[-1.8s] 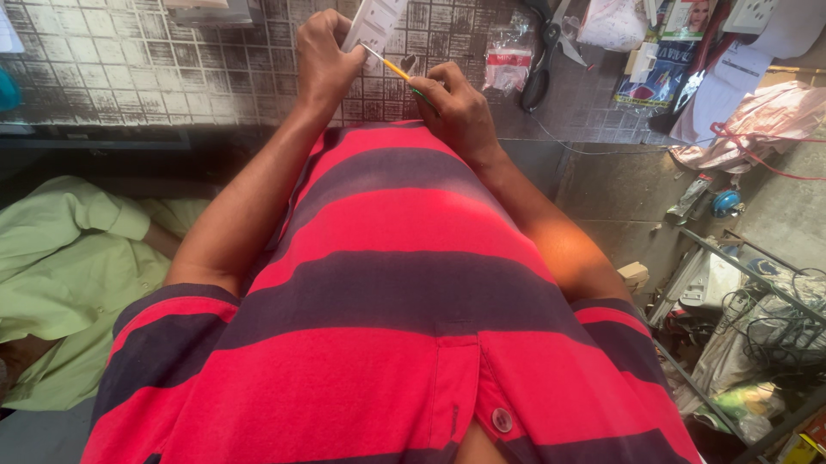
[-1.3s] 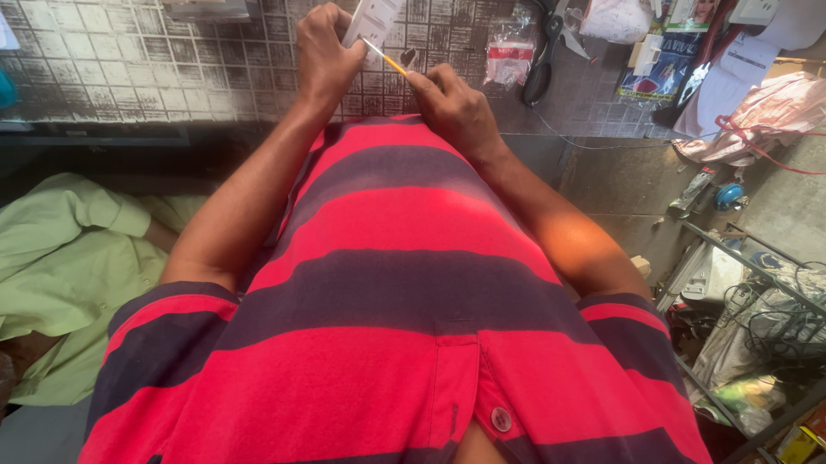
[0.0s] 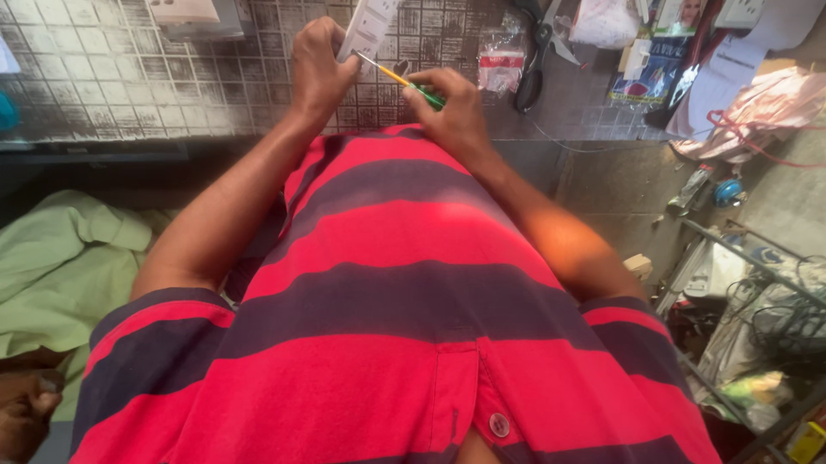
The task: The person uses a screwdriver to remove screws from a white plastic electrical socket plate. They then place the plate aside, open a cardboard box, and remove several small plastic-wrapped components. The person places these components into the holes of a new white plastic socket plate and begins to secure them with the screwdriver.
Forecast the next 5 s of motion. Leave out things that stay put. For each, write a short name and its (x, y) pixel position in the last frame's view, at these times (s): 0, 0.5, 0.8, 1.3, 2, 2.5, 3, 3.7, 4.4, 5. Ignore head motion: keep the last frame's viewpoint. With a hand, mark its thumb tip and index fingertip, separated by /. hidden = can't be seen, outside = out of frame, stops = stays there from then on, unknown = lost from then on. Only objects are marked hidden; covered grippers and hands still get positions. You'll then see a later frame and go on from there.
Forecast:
white socket plate with switches: (370, 24) (370, 27) (364, 31) (361, 33) (364, 29) (360, 29) (370, 12) (364, 22) (365, 22) (376, 2)
right hand: (411, 94)/(415, 81) (405, 102)/(407, 75) (402, 101)/(406, 75) (398, 82)/(407, 93) (400, 97)/(406, 77) (396, 83)/(405, 86) (401, 98)/(409, 81) (395, 81)/(397, 93) (391, 96)/(404, 87) (418, 85)/(418, 81)

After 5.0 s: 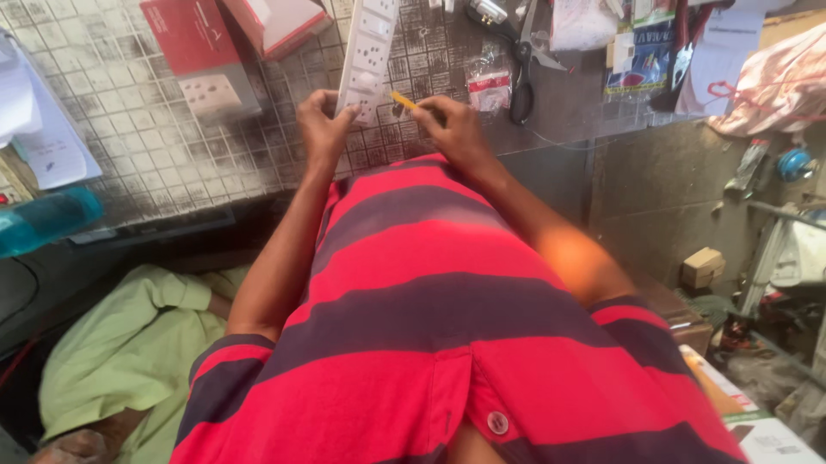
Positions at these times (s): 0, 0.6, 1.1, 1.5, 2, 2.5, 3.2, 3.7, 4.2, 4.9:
white socket plate with switches: (369, 54) (395, 91) (417, 140) (455, 196) (445, 243) (427, 180) (411, 186) (422, 146) (406, 118) (426, 113)
yellow and green screwdriver: (409, 104) (429, 89) (446, 76) stops
left hand: (355, 104)/(346, 98) (339, 152)/(337, 147) (369, 165)/(358, 159) (405, 257)/(395, 250) (378, 340)/(361, 288) (398, 222)/(384, 204) (392, 207)/(359, 209) (401, 147)/(371, 157) (398, 129)/(378, 118) (417, 132)/(400, 94)
right hand: (417, 116)/(418, 113) (444, 63)/(454, 21) (467, 137)/(507, 80) (533, 150)/(567, 123) (524, 251)/(548, 240) (444, 202)/(460, 189) (413, 204)/(433, 180) (424, 151)/(458, 144) (410, 134)/(438, 95) (455, 110)/(458, 96)

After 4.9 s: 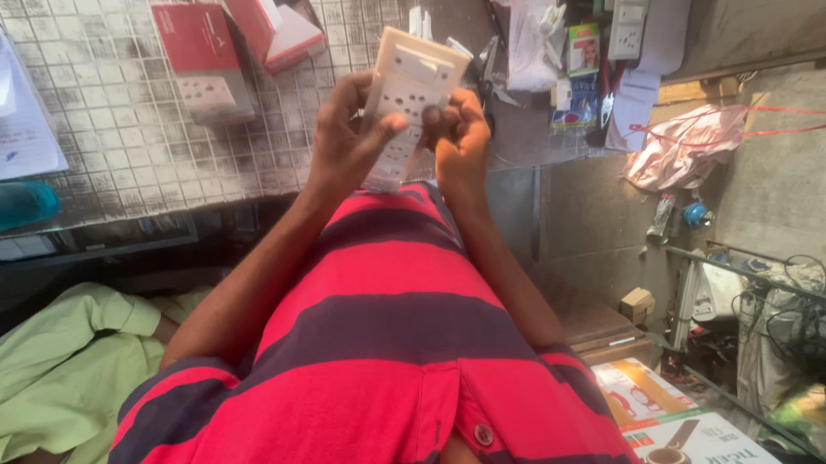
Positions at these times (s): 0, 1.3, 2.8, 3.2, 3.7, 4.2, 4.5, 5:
white socket plate with switches: (408, 106) (387, 198) (386, 66) (394, 48) (423, 51) (415, 55) (425, 64) (398, 193)
white socket plate with switches: (627, 27) hidden outside outside (466, 13) (445, 39) (448, 83) (439, 171)
left hand: (401, 117)/(386, 84) (364, 188)/(344, 139) (400, 57)/(406, 32) (418, 31)/(403, 20) (454, 39)/(429, 36) (452, 59)/(435, 43) (446, 94)/(456, 54) (399, 212)/(439, 184)
right hand: (433, 107)/(435, 97) (431, 211)/(430, 201) outside (559, 30)/(609, 13) (451, 98)/(507, 53) (435, 128)/(458, 81) (426, 160)/(443, 122) (462, 192)/(514, 136)

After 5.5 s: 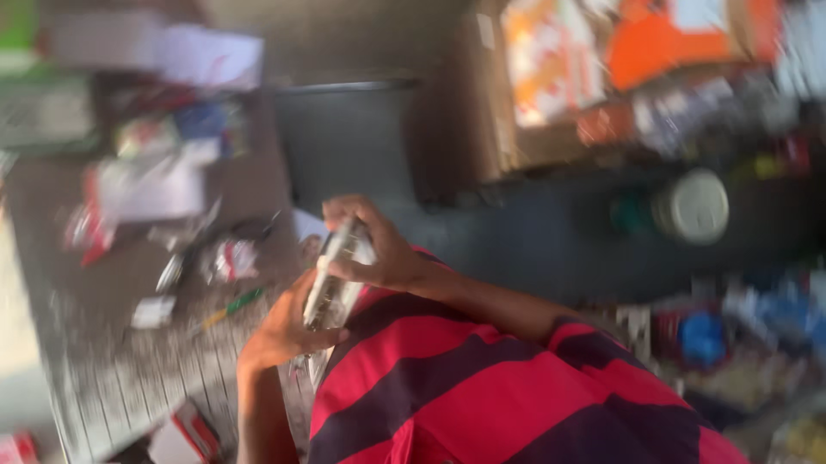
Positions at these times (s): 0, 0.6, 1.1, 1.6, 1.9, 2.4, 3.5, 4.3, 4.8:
white socket plate with switches: (338, 294) (489, 98) (790, 18) outside outside outside outside outside (813, 4)
white socket plate with switches: (328, 271) (528, 80) outside outside outside outside outside outside outside
white socket plate with switches: hidden hidden (728, 26) (728, 26) (728, 26) outside (790, 1) outside (781, 20)
left hand: (345, 336)/(327, 266) (464, 172)/(402, 104) (639, 116)/(623, 67) (691, 157)/(672, 125) (712, 136)/(676, 92) (739, 84)/(682, 63) (756, 46)/(724, 28) (718, 47)/(706, 25) (724, 37)/(729, 22)
right hand: (330, 271)/(331, 211) (437, 192)/(473, 114) (671, 142)/(690, 94) (774, 226)/(770, 207) (783, 111)/(769, 93) (716, 38)/(703, 12) (786, 11)/outside (758, 12)/(738, 5) (770, 15)/(762, 7)

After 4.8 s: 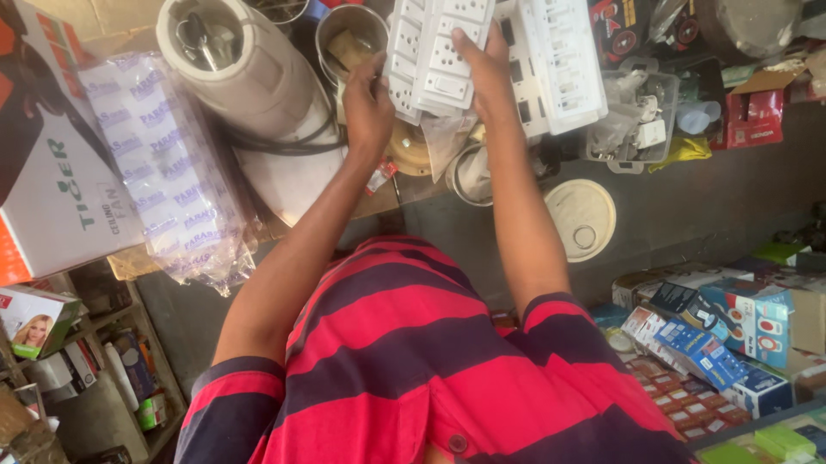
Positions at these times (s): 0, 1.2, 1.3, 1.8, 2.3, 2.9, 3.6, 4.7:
stack of empty white socket frames: (568, 62) (590, 75) (596, 78) (571, 69) (342, 158) (99, 366) outside outside
left hand: (383, 80)/(384, 56) (408, 143)/(405, 126) (418, 146)/(414, 129) (428, 163)/(425, 140) (386, 206)/(339, 131) (172, 337)/(114, 310) outside outside
right hand: (456, 33)/(465, 12) (556, 87)/(614, 43) (562, 90)/(625, 56) (532, 97)/(605, 50) (382, 270)/(385, 154) (267, 367)/(216, 306) (12, 399)/outside outside

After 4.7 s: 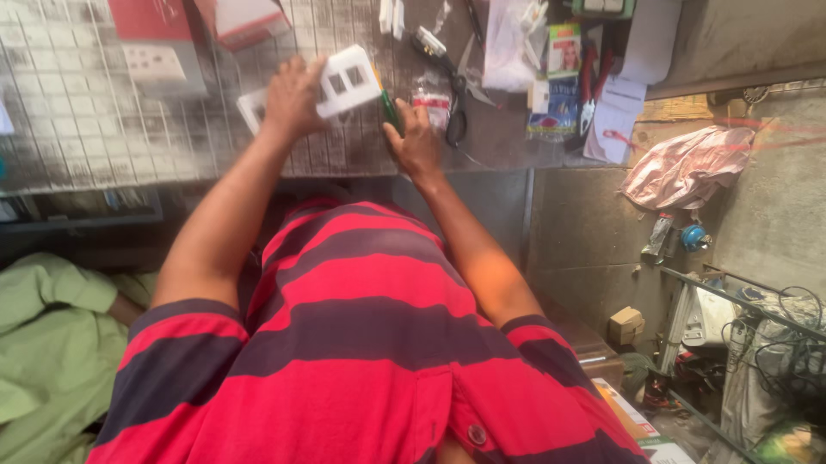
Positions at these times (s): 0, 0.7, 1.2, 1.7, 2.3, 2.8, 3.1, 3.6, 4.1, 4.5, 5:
yellow and green screwdriver: (388, 106) (447, 58) (438, 40) stops
stack of empty white socket frames: (314, 90) (354, 62) (343, 42) stops
open red and white cardboard box: (243, 19) (243, 19) (253, 5) (252, 28) outside outside outside outside outside outside outside
black-handled scissors: (460, 101) (471, 71) hidden hidden hidden hidden hidden hidden hidden hidden hidden
small red and white plastic packet: (432, 103) (492, 102) (486, 88) stops
clear bag of white parts: (512, 49) (511, 23) (515, 14) stops
plastic-wrapped red and white component: hidden hidden hidden hidden hidden hidden outside outside outside outside (362, 8)
left hand: (334, 123)/(324, 50) (374, 116)/(382, 33) (286, 32)/outside (257, 53)/outside (251, 2)/outside outside outside outside outside outside outside
right hand: (384, 122)/(396, 95) (446, 76)/(465, 58) outside (262, 29)/(263, 11) outside outside outside outside outside outside outside

